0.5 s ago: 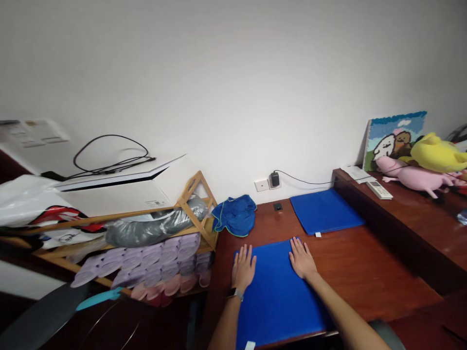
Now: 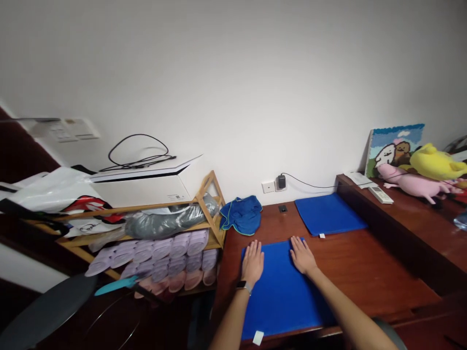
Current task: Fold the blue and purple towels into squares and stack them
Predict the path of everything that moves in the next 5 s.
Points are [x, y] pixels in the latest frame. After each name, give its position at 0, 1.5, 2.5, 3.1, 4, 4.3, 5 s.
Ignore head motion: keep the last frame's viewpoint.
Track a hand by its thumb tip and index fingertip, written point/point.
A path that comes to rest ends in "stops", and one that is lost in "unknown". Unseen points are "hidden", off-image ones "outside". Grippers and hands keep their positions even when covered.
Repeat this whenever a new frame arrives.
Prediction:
left hand: [263, 253]/[262, 242] [264, 282]/[262, 265] [279, 291]/[279, 274] [254, 300]/[247, 283] [270, 251]/[267, 240] [251, 254]/[247, 244] [249, 259]/[245, 249]
right hand: [290, 250]/[290, 239] [293, 263]/[292, 250] [305, 289]/[306, 270] [307, 288]/[305, 270] [295, 248]/[295, 237] [295, 247]/[296, 237] [300, 252]/[301, 241]

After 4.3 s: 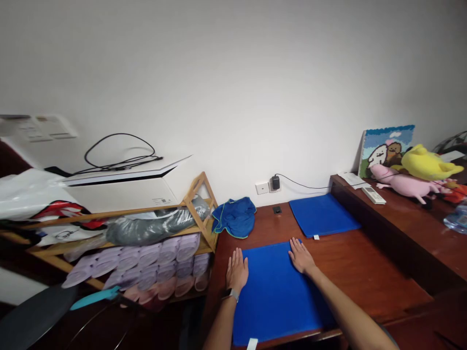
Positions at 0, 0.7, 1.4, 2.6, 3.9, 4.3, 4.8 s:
left hand: [244, 258]/[240, 248] [241, 264]/[238, 254] [261, 308]/[259, 286] [261, 298]/[259, 277] [290, 260]/[289, 248] [244, 267]/[238, 257] [303, 279]/[301, 262]
right hand: [289, 250]/[290, 239] [295, 255]/[296, 244] [300, 290]/[299, 272] [306, 276]/[303, 262] [290, 259]/[290, 247] [291, 258]/[291, 246] [303, 269]/[300, 255]

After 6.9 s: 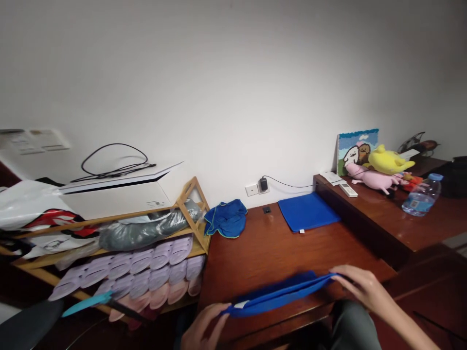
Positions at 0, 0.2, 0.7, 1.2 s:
blue towel with white tag: [281, 295] [304, 294] [308, 191] [305, 209]
left hand: [226, 310]/[228, 305] [248, 273]/[250, 272] [278, 187]/[278, 188] [290, 224]/[294, 225]
right hand: [337, 281]/[330, 274] [357, 247]/[350, 241] [339, 173]/[337, 174] [340, 219]/[333, 216]

